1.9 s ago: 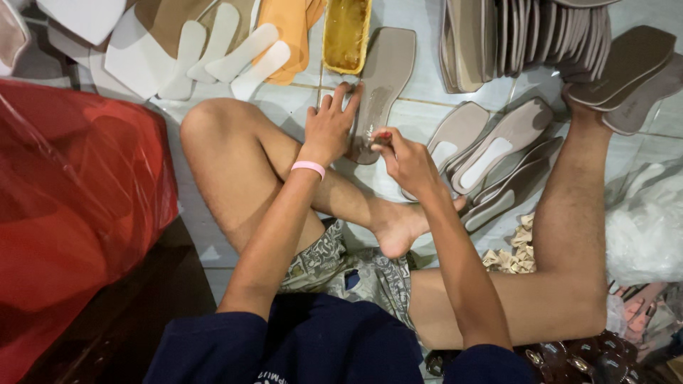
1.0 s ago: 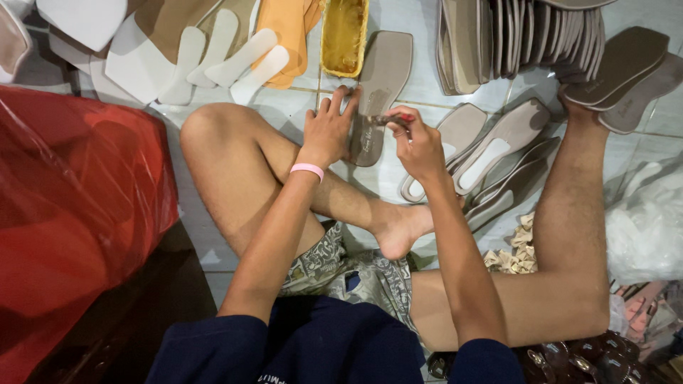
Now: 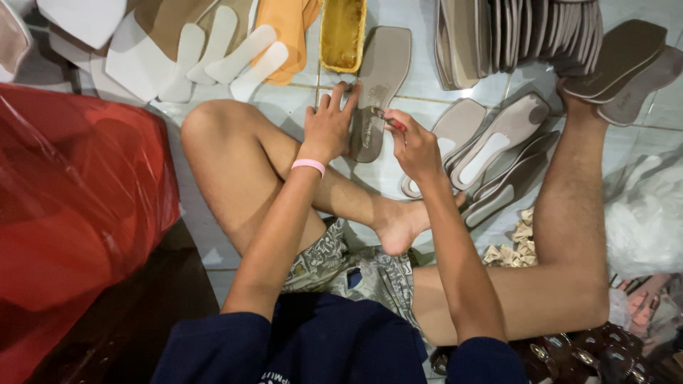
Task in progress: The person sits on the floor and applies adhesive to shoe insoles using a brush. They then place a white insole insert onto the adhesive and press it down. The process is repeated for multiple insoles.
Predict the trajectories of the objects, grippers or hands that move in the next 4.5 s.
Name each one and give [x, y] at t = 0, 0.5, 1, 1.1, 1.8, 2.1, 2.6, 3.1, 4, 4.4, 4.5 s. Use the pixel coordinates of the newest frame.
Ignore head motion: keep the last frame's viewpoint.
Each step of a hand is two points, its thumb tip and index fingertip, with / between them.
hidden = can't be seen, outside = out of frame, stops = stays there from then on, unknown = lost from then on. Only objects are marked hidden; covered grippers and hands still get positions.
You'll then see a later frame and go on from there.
red-handled glue brush: [390, 119] [383, 154] [377, 136] [378, 127] [424, 75] [386, 48] [357, 55] [348, 55] [359, 53] stops
white foam insert: [242, 53] [242, 53] [242, 53] [242, 53] [242, 53] [242, 53] [242, 53] [242, 53] [240, 43] [365, 192] [362, 191]
left hand: [339, 145]/[356, 87] [339, 140]/[358, 83] [337, 131]/[356, 84] [338, 129]/[356, 83] [347, 156]/[356, 88] [341, 142]/[357, 86] [338, 137]/[356, 84] [337, 137]/[355, 94] [236, 47]/[235, 41] [346, 180]/[367, 161] [348, 182]/[369, 159]
right hand: [390, 127]/[393, 113] [394, 158]/[390, 145] [375, 144]/[378, 130] [376, 134]/[379, 119] [429, 81]/[431, 70] [403, 52]/[408, 45] [371, 62]/[394, 49] [369, 63]/[375, 53] [478, 175]/[466, 173] [374, 205]/[373, 189] [371, 204]/[372, 190]

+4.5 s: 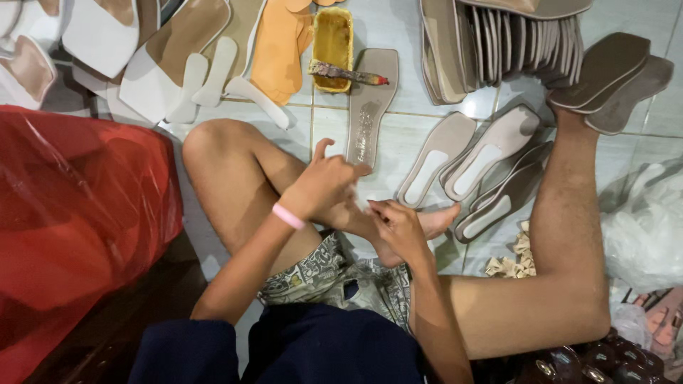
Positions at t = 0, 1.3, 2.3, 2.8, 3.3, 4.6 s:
white foam insert: [360, 202] [379, 141] [378, 134] [367, 146] [302, 79] [253, 65]
white foam insert: [258, 100] [258, 100] [258, 100] [258, 100] hidden [377, 144]
left hand: [346, 193]/[365, 170] [370, 122]/[362, 121] [377, 111]/[370, 112] [363, 127]/[355, 125] [269, 83]/[242, 70] [377, 130]/[375, 117]
right hand: [369, 214]/[370, 201] [383, 166]/[389, 155] [383, 165]/[395, 148] [367, 168]/[369, 159] [313, 107]/[314, 98] [381, 174]/[380, 166]

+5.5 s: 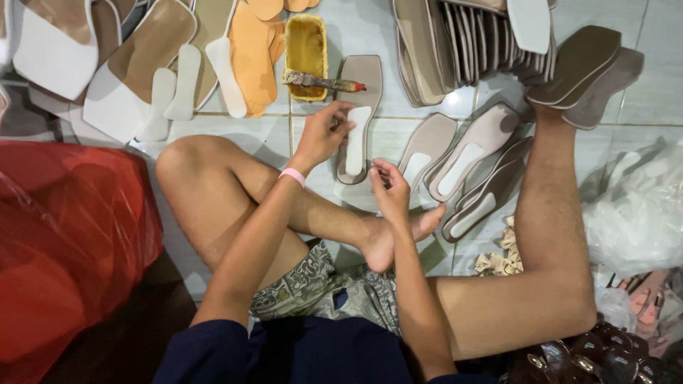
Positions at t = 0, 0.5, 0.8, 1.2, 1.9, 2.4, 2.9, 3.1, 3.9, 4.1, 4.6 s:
right hand: [373, 171]/[375, 162] [368, 169]/[372, 157] [362, 170]/[371, 157] [357, 172]/[369, 157] [355, 173]/[368, 157] [352, 173]/[367, 154] [351, 174]/[362, 152] [352, 174]/[362, 152] [352, 174]/[361, 152] [352, 174]/[362, 152] [360, 171]/[372, 147]

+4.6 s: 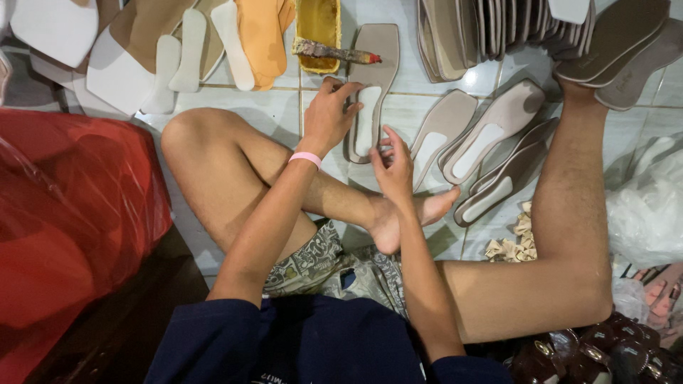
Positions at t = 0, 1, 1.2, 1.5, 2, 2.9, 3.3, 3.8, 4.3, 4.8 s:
left hand: [360, 106]/[360, 87] [360, 119]/[364, 96] [360, 119]/[364, 98] [364, 131]/[366, 103] [361, 134]/[366, 103] [350, 128]/[369, 94] [342, 105]/[355, 83] [365, 98]/[349, 82] [366, 97]/[351, 97] [372, 92]/[350, 102]
right hand: [372, 152]/[385, 126] [372, 151]/[381, 127] [382, 149]/[389, 124] [367, 151]/[387, 124] [367, 152]/[380, 125] [365, 151]/[371, 127] stops

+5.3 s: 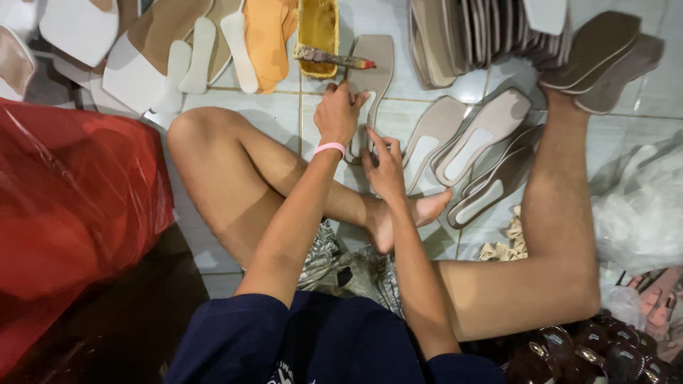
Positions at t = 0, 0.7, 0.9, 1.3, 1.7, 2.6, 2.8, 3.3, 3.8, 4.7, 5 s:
large white insole: [545, 13] [545, 13] [545, 13] [545, 13] [545, 13] [545, 13] [545, 13] [545, 13] outside [553, 172] [549, 151]
left hand: [370, 93]/[350, 101] [364, 114]/[343, 108] [364, 114]/[342, 106] [364, 110]/[340, 101] [360, 117]/[340, 105] [362, 100]/[343, 108] [362, 100]/[343, 108] [341, 104]/[328, 112] [421, 37]/[412, 47] [364, 153]/[368, 130] [361, 160]/[364, 139]
right hand: [363, 151]/[368, 127] [356, 152]/[361, 128] [356, 153]/[361, 129] [358, 148]/[361, 122] [357, 153]/[365, 126] [356, 156]/[362, 126] [355, 157]/[361, 128] [473, 76]/[469, 75] outside [543, 105]/[531, 94] [538, 96]/[527, 86]

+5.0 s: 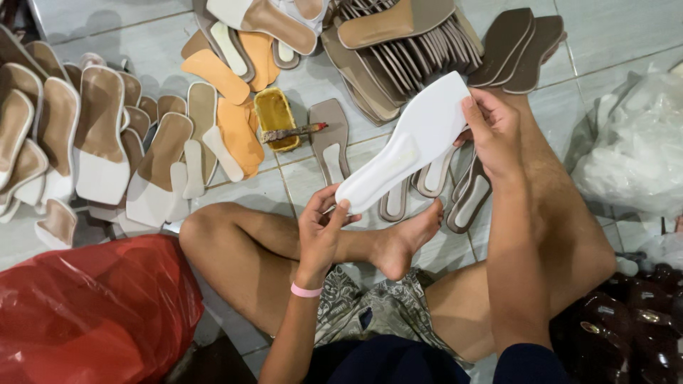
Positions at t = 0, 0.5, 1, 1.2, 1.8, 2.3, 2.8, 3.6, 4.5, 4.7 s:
red-handled glue brush: [295, 131] [295, 131] [310, 130] [308, 132] [328, 141] [387, 140] [307, 103] [292, 100] [290, 120] [294, 107]
large white insole: [407, 143] [348, 199] [181, 185] [165, 133] [207, 79] [222, 70] [167, 133] [162, 156] [178, 153] [175, 152]
yellow glue tub: [276, 119] [276, 119] [276, 119] [276, 119] [295, 123] stops
left hand: [346, 203]/[343, 186] [369, 222]/[372, 203] [237, 182]/[235, 172] [257, 141]/[235, 134] [291, 125]/[264, 97] [288, 122]/[267, 93] [246, 150]/[260, 144] [229, 173]/[256, 156] [236, 169]/[259, 154] [234, 168]/[257, 152]
right hand: [465, 100]/[455, 95] [393, 145]/[389, 123] [340, 116]/[336, 124] [330, 111]/[326, 116] [365, 133]/[358, 132] [423, 143]/[420, 133] [320, 100]/[319, 90] [299, 104]/[301, 91] [298, 124]/[292, 115] [303, 111]/[304, 101]

